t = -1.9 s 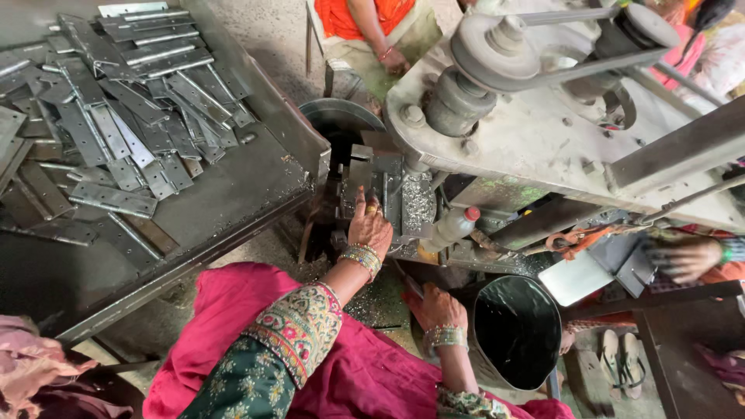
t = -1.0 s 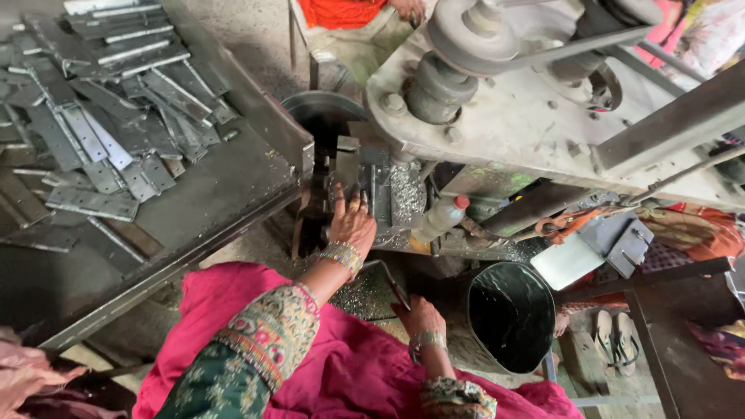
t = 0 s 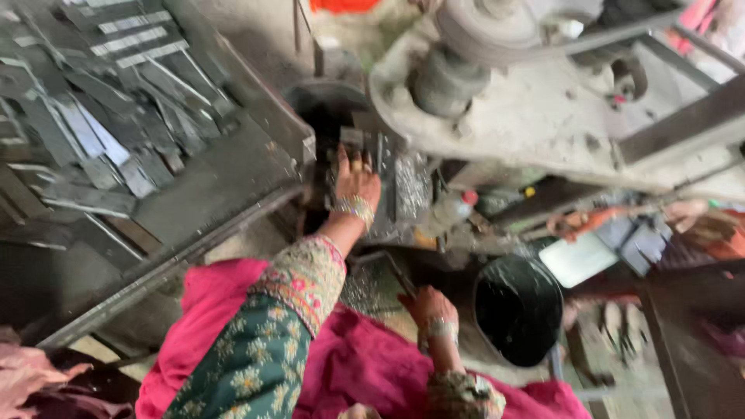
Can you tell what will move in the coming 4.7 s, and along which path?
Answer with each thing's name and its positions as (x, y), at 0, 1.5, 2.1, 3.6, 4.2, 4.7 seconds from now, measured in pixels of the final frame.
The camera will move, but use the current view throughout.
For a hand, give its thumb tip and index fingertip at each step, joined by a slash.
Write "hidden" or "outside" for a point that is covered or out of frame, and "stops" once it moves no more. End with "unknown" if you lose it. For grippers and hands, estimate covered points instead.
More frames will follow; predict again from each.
bent metal lever handle: (402, 277) (395, 284) (396, 290) (391, 290) (393, 279) (391, 303)
steel hinge with holes: (376, 165) (374, 163) (370, 162) (378, 187) (369, 211) (370, 218)
left hand: (371, 181)/(366, 171) (365, 184)/(363, 169) (365, 186)/(358, 177) (387, 210)/(384, 202) (367, 239)/(363, 229) (364, 237)/(366, 221)
right hand: (395, 300)/(417, 306) (390, 310)/(409, 316) (394, 301)/(414, 299) (392, 313)/(409, 309) (393, 300)/(415, 300) (389, 321)/(410, 321)

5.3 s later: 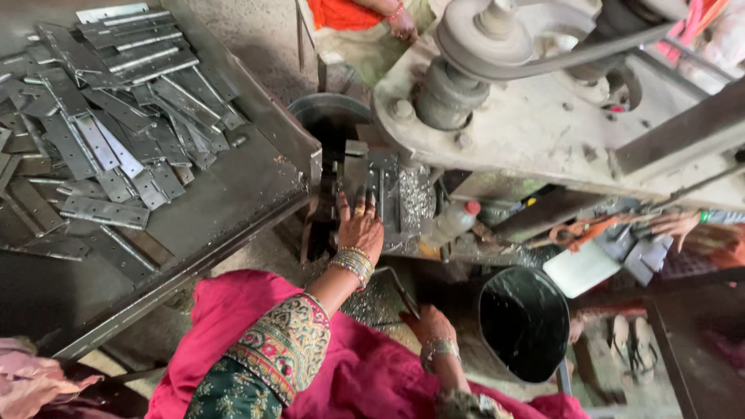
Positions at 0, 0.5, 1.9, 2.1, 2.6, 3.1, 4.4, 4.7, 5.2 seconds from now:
steel hinge with holes: (380, 200) (383, 188) (378, 171) (377, 160) (378, 170) (376, 172) (386, 176) stops
steel hinge with holes: (105, 212) (105, 212) (105, 212) (105, 212) (105, 212) (105, 212) (114, 241) (133, 245) (234, 216)
left hand: (379, 231)/(376, 221) (379, 212)/(376, 205) (375, 191)/(369, 181) (375, 183)/(369, 174) (370, 197)/(364, 186) (375, 193)/(366, 188) (123, 222)/(127, 210) (146, 256)/(138, 237) (225, 217)/(224, 199)
right hand: (400, 314)/(421, 314) (399, 317)/(418, 318) (400, 310)/(417, 310) (402, 304)/(422, 305) (399, 305)/(418, 310) (395, 318)/(412, 322) (418, 308)/(435, 298) (416, 311)/(433, 303) (418, 320)/(433, 318)

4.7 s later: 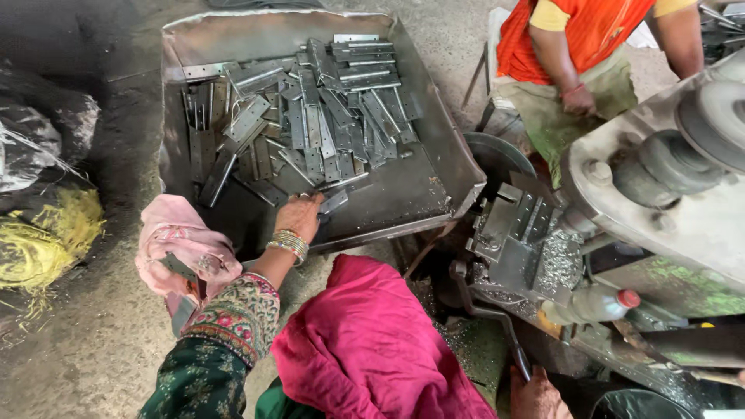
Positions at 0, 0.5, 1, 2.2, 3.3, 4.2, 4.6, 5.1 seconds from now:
bent metal lever handle: (516, 346) (521, 358) (520, 359) (503, 350) (506, 355) (512, 345) (507, 359) (516, 352)
steel hinge with holes: (325, 205) (398, 210) (523, 278) (520, 248) (533, 243) (520, 260) (552, 254) (521, 278)
left hand: (317, 218)/(318, 202) (382, 211)/(386, 196) (515, 306)/(511, 291) (510, 274)/(504, 266) (510, 264)/(515, 253) (500, 298)/(501, 269) (533, 267)/(535, 257) (501, 288)/(511, 270)
right hand: (513, 373)/(534, 375) (517, 380)/(534, 388) (516, 378)/(531, 383) (498, 373)/(515, 387) (497, 370)/(511, 385) (508, 362)/(529, 372) (501, 377)/(518, 381) (508, 368)/(522, 374)

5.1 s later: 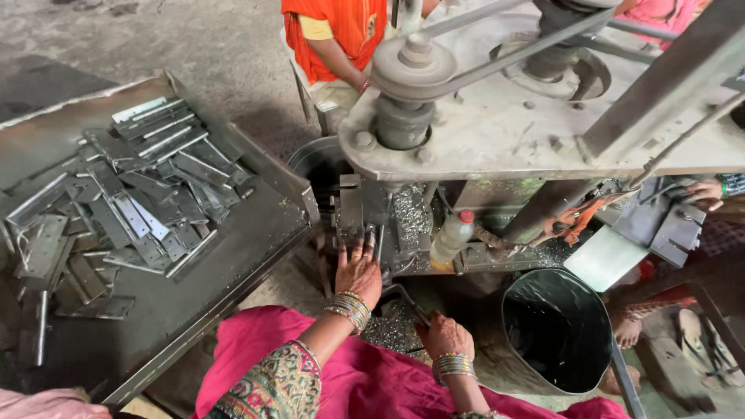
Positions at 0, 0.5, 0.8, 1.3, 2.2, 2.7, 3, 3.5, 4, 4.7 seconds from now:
bent metal lever handle: (414, 307) (422, 312) (416, 297) (416, 307) (415, 309) (412, 301) (411, 295) (416, 304) (435, 305) (434, 306)
steel hinge with holes: (378, 247) (379, 232) (373, 228) (377, 228) (372, 203) (365, 191) (370, 194) (376, 191) stops
left hand: (374, 262)/(375, 242) (377, 248)/(377, 239) (373, 251)/(374, 249) (376, 252)/(375, 248) (379, 226)/(375, 222) (371, 205)/(365, 195) (372, 210)/(368, 200) (369, 220)/(367, 208) (203, 264)/(199, 259) (213, 219)/(195, 222)
right hand: (413, 325)/(429, 321) (420, 328)/(441, 331) (418, 320)/(442, 319) (413, 321)/(433, 321) (414, 328)/(433, 328) (411, 316)/(432, 320) (413, 312)/(433, 313) (419, 326)/(434, 325) (433, 326)/(445, 314) (432, 317)/(449, 300)

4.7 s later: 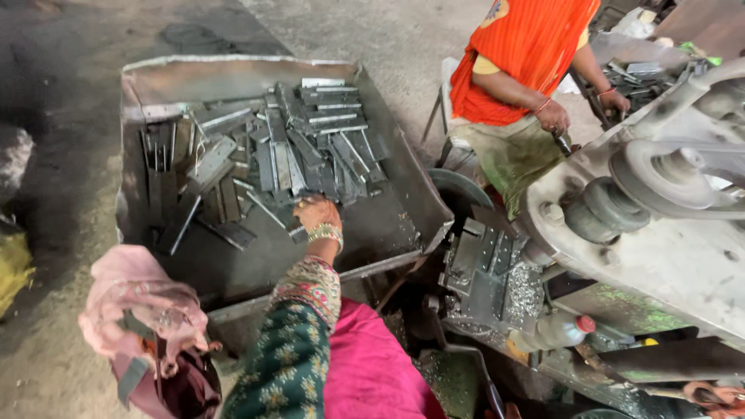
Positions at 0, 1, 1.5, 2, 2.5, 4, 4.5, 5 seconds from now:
bent metal lever handle: (489, 384) (484, 379) (488, 361) (489, 352) (486, 370) (478, 367) (477, 385) (484, 374)
steel hinge with holes: (311, 200) (478, 291) (482, 283) (487, 263) (488, 270) (485, 253) (493, 289) (475, 306)
left hand: (328, 202)/(312, 197) (469, 300)/(471, 277) (473, 310)/(470, 302) (477, 298)/(473, 288) (475, 294)/(469, 297) (475, 272)/(474, 262) (487, 312)/(493, 302) (467, 328)/(472, 305)
right hand: (484, 395)/(507, 386) (483, 404)/(498, 410) (485, 381)/(499, 396) (486, 382)/(505, 391) (484, 387)/(503, 397) (475, 390)/(495, 398) (471, 407)/(490, 405) (475, 395)/(496, 400)

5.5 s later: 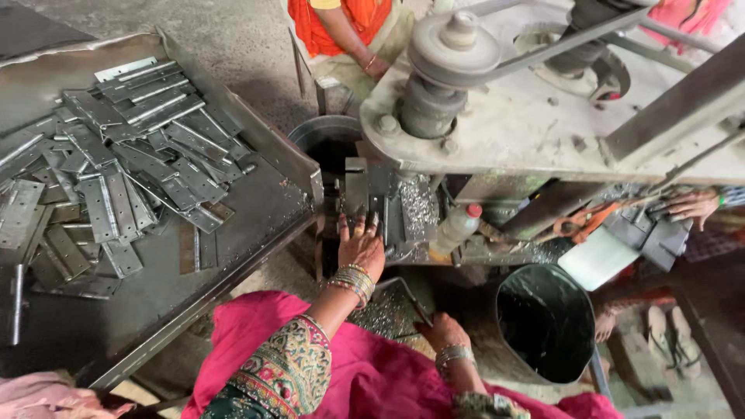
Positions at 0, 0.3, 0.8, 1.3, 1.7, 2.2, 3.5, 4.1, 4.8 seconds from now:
steel hinge with holes: (383, 223) (381, 230) (381, 227) (381, 209) (379, 206) (386, 198) stops
brownish steel hinge: (198, 248) (198, 248) (198, 248) (198, 248) (198, 248) (198, 248) (169, 260) (175, 285) hidden
left hand: (380, 248)/(380, 231) (383, 251)/(379, 244) (381, 256)/(375, 255) (381, 238)/(378, 236) (380, 225)/(374, 218) (369, 212)/(368, 205) (212, 269)/(180, 243) (193, 277)/(184, 273) (179, 232)/(171, 237)

